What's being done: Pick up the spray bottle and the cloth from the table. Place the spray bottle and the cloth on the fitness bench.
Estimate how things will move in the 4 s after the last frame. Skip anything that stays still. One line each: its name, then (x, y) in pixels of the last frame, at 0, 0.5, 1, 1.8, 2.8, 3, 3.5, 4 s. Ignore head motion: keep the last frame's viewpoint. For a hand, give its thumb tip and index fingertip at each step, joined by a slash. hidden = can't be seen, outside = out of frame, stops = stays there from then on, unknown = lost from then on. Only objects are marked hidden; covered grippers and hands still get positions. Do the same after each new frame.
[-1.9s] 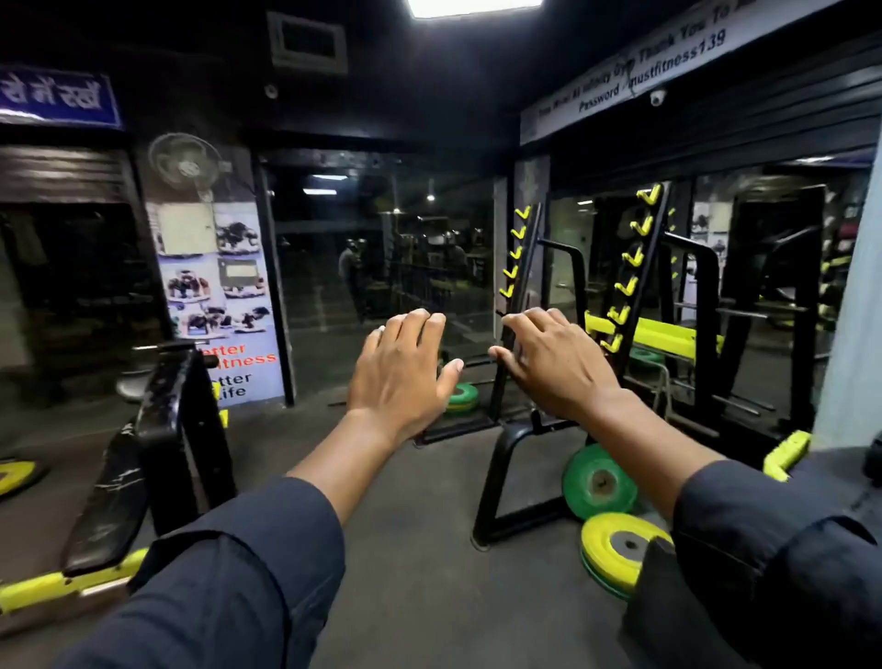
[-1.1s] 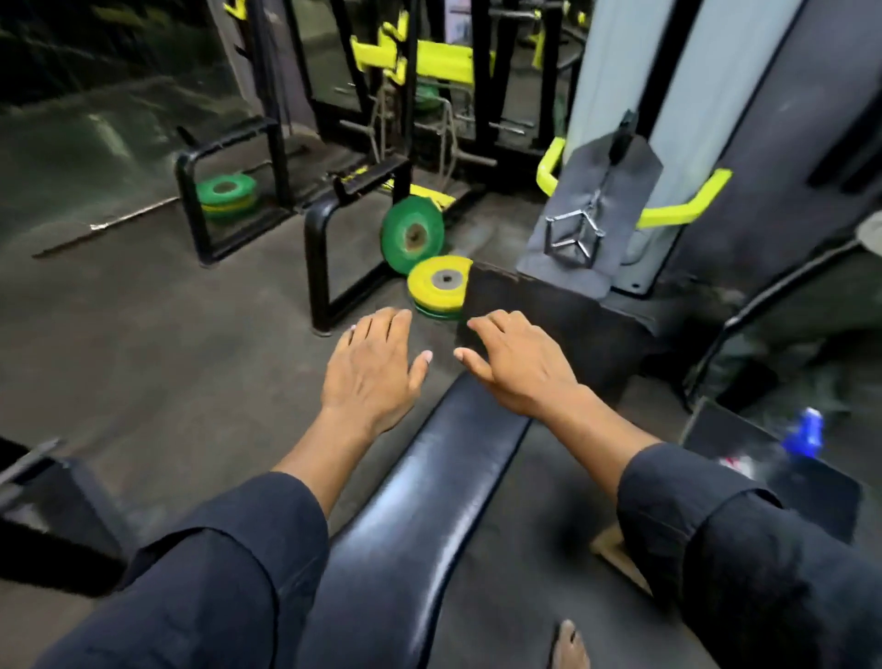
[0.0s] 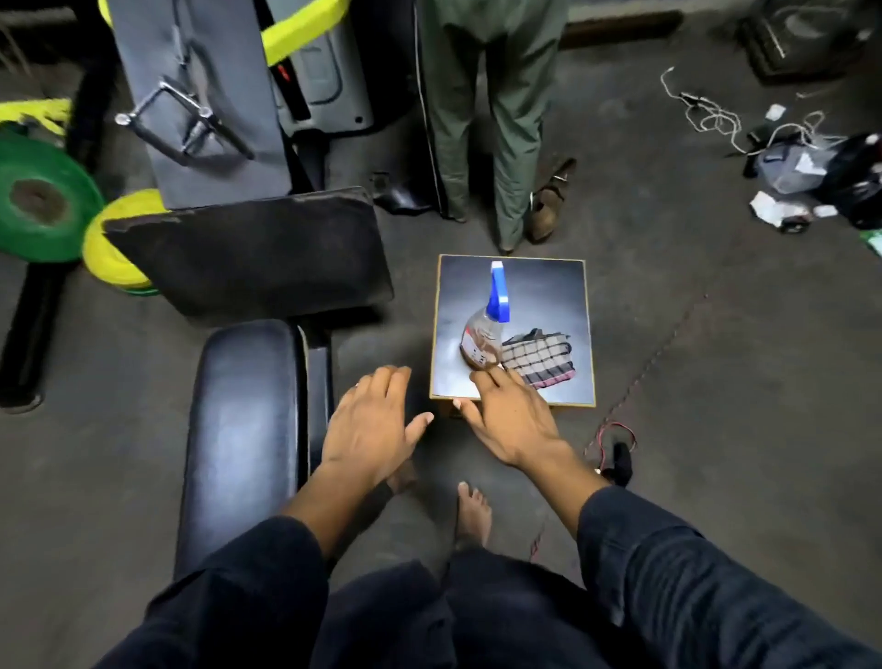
clear spray bottle with blue trigger head: (487, 326) (487, 326) (493, 327) (413, 360) (161, 632) (173, 651) (188, 607) (203, 469)
checkered cloth: (537, 359) (537, 359) (537, 353) (479, 377) (235, 522) (247, 547) (227, 544) (244, 571)
left hand: (429, 410)/(404, 366) (458, 349)/(452, 300) (486, 343)/(487, 330) (424, 369)/(419, 367) (195, 620)/(178, 635) (201, 635)/(191, 651) (220, 598)/(204, 613) (248, 485)/(240, 479)
right hand: (461, 397)/(476, 384) (522, 368)/(534, 341) (529, 348)/(522, 332) (484, 365)/(483, 359) (218, 530)/(219, 522) (216, 557)/(215, 552) (203, 530)/(174, 532) (171, 494)/(154, 496)

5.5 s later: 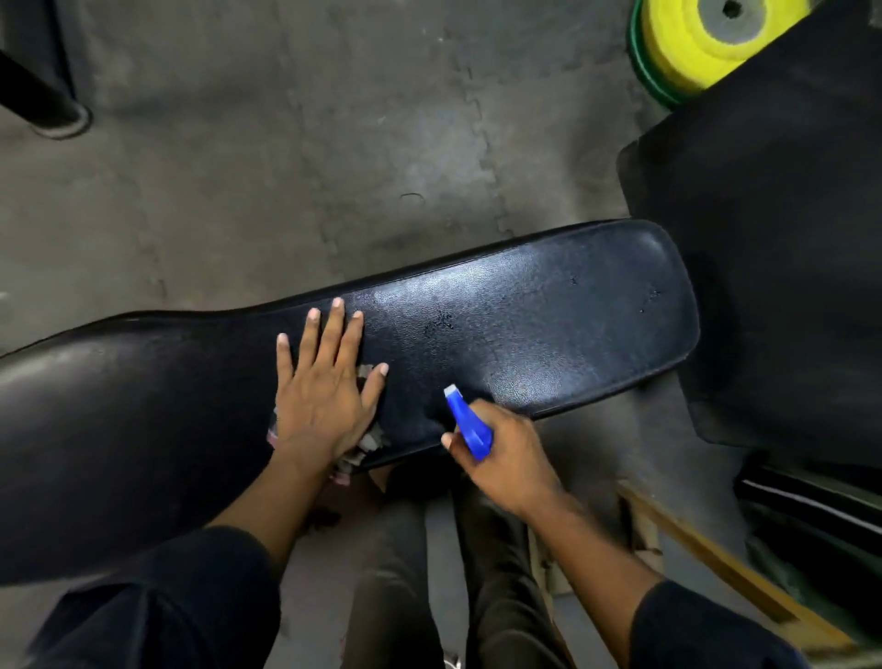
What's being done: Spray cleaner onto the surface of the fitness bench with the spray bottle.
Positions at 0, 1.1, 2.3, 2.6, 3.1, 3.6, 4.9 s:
clear spray bottle with blue trigger head: (480, 444) (562, 451) (445, 444) (476, 485) (436, 436) (279, 302) (234, 386)
checkered cloth: (331, 421) (331, 421) (329, 417) (316, 419) (296, 416) (314, 439) (363, 452)
left hand: (380, 362)/(351, 311) (386, 365)/(352, 314) (321, 400)/(287, 358) (299, 403)/(259, 367) (266, 420)/(244, 373) (275, 451)/(277, 435) (329, 452)/(339, 437)
right hand: (448, 437)/(477, 444) (547, 375)/(557, 392) (372, 406)/(393, 413) (405, 452)/(426, 461) (361, 419)/(370, 400) (136, 293)/(142, 261) (322, 423)/(318, 347)

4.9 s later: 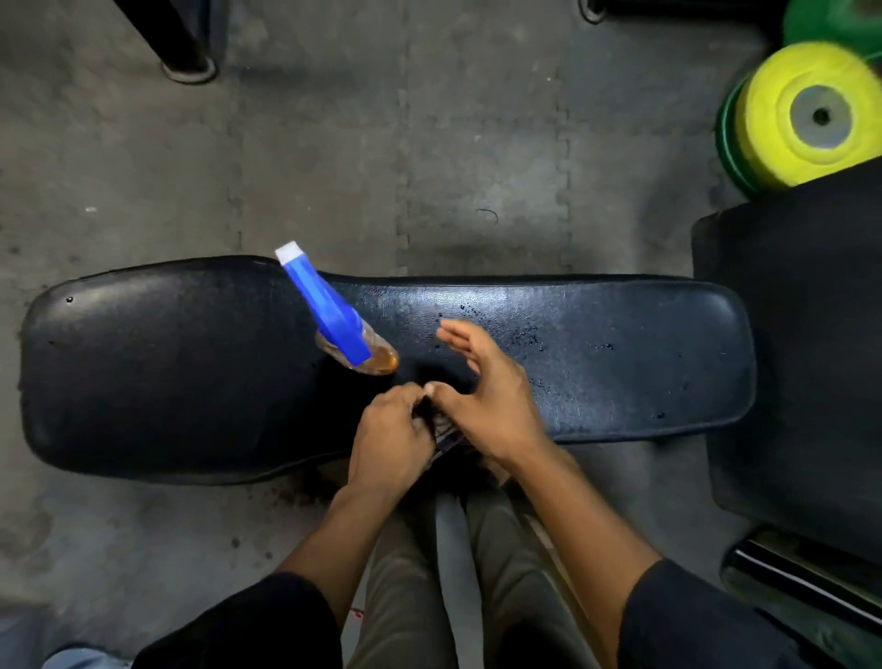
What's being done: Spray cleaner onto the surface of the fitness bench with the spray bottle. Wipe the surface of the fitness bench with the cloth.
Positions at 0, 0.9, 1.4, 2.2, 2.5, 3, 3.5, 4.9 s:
checkered cloth: (444, 430) (672, 359) (732, 330) (662, 392) (685, 323) (649, 328) (618, 351) (489, 322)
left hand: (415, 421)/(426, 410) (609, 343)/(621, 299) (598, 338)/(616, 297) (601, 333)/(622, 296) (583, 327)/(593, 290) (493, 376)/(499, 336) (482, 371)/(487, 330) (442, 437)/(450, 398)
right hand: (432, 393)/(442, 325) (674, 385)/(693, 350) (683, 316)/(710, 289) (618, 412)/(638, 369) (631, 319)/(643, 282) (610, 325)/(629, 289) (576, 357)/(594, 323) (458, 344)/(458, 301)

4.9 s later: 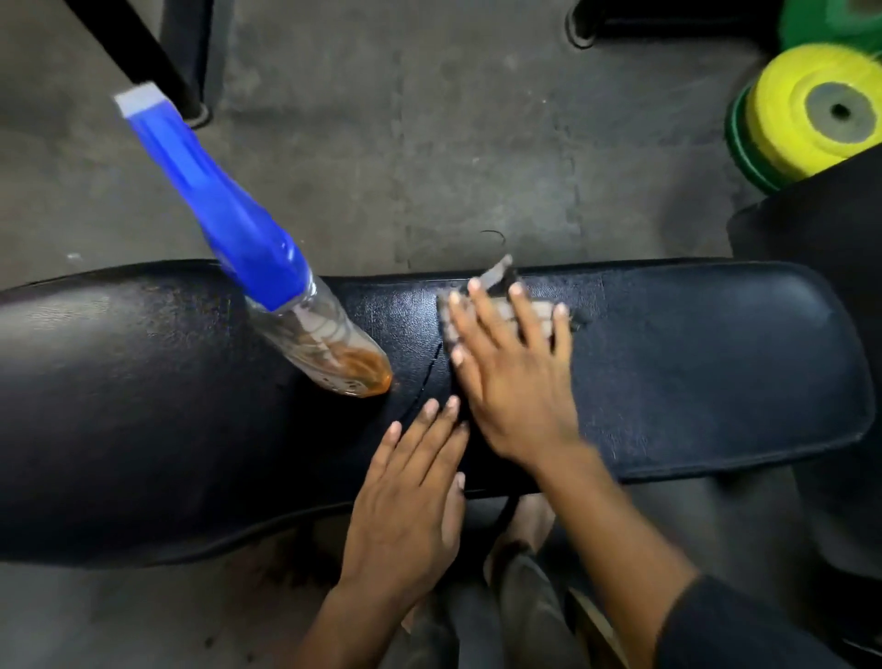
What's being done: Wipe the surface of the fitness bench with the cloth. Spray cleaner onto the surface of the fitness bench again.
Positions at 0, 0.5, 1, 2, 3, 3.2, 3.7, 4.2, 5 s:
clear spray bottle with blue trigger head: (289, 303) (289, 303) (289, 303) (289, 303) (289, 303) (289, 303) (289, 303) (304, 299) (43, 576)
checkered cloth: (504, 314) (506, 318) (521, 344) (454, 392) (541, 358) (497, 328) (477, 367) (472, 381) (472, 381)
left hand: (454, 480)/(462, 426) (309, 499)/(331, 451) (278, 393)/(254, 347) (282, 400)/(256, 347) (286, 417)/(258, 402) (289, 411)/(264, 407) (288, 409)/(266, 400) (292, 418)/(269, 353) (214, 422)/(198, 359)
right hand: (466, 349)/(463, 294) (450, 352)/(467, 296) (454, 377)/(493, 317) (410, 442)/(432, 367) (512, 384)/(534, 327) (453, 355)/(478, 294) (439, 398)/(460, 333) (309, 397)/(387, 271) (80, 497)/(205, 421)

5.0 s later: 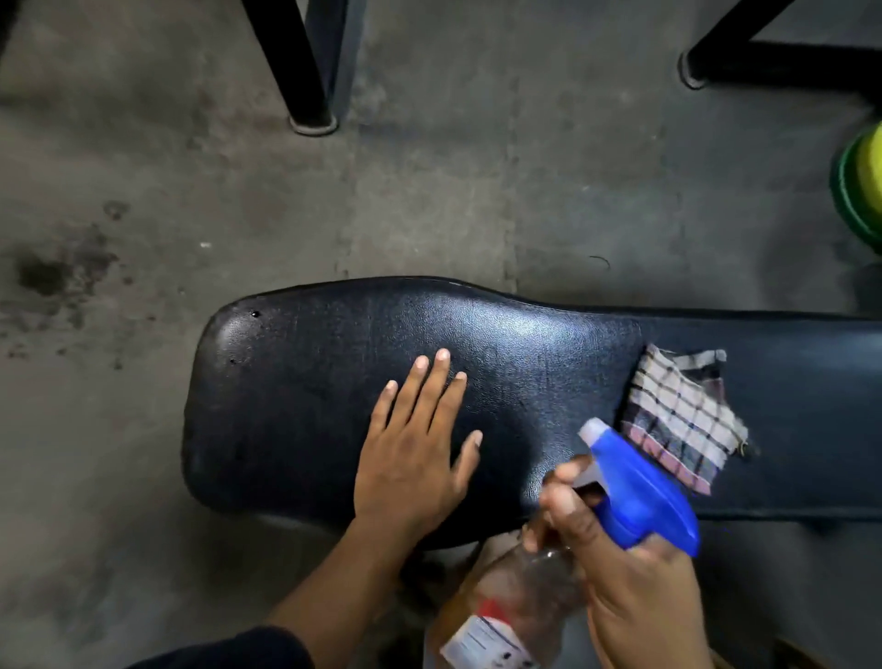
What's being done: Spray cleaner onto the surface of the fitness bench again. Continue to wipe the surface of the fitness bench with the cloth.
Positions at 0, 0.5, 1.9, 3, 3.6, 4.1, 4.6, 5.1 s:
clear spray bottle with blue trigger head: (565, 559) (555, 559) (472, 625) (381, 575) (467, 584) (625, 574) outside (870, 421)
checkered cloth: (684, 414) (684, 414) (684, 414) (684, 414) (684, 414) (684, 414) (686, 403) (670, 395)
left hand: (472, 430)/(454, 371) (347, 415)/(325, 360) (289, 424)/(260, 375) (294, 427)/(261, 376) (337, 431)/(310, 375) (580, 451)/(582, 392) (744, 473)/(746, 416) (750, 450)/(748, 397)
right hand: (549, 497)/(567, 438) (519, 470)/(533, 483) (403, 606)/(428, 601) (309, 548)/(348, 570) (403, 545)/(435, 567) (643, 543)/(656, 554) outside outside

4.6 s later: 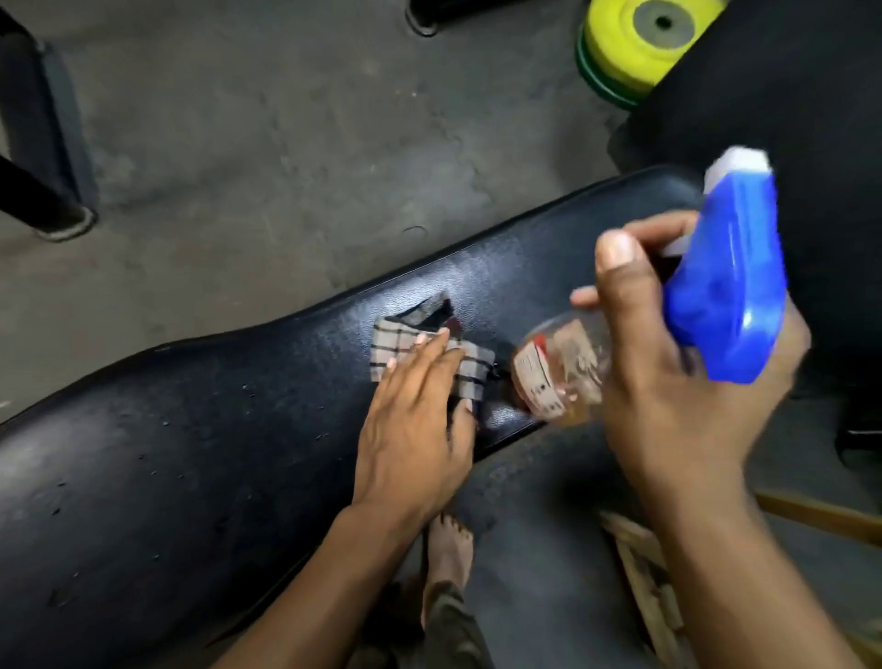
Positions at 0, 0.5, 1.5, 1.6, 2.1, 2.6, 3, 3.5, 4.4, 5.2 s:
clear spray bottle with blue trigger head: (634, 338) (596, 289) (626, 305) stops
checkered cloth: (430, 353) (427, 348) (362, 344) (325, 392) (308, 335) (343, 398) (228, 493) (194, 417) (216, 612) (207, 415)
left hand: (463, 403)/(456, 346) (479, 373)/(471, 322) (171, 453)/(151, 408) (166, 465)/(145, 415) (171, 467)/(143, 413) (164, 468)/(144, 416) (56, 501)/(75, 448) outside outside outside
right hand: (639, 229)/(642, 244) (545, 274)/(614, 224) (304, 380)/(307, 328) (272, 438)/(261, 379) (241, 362)/(253, 305) (297, 429)/(296, 367) (163, 552)/(157, 481) (123, 458)/(140, 390) outside/(181, 590) (153, 457)/(168, 390)

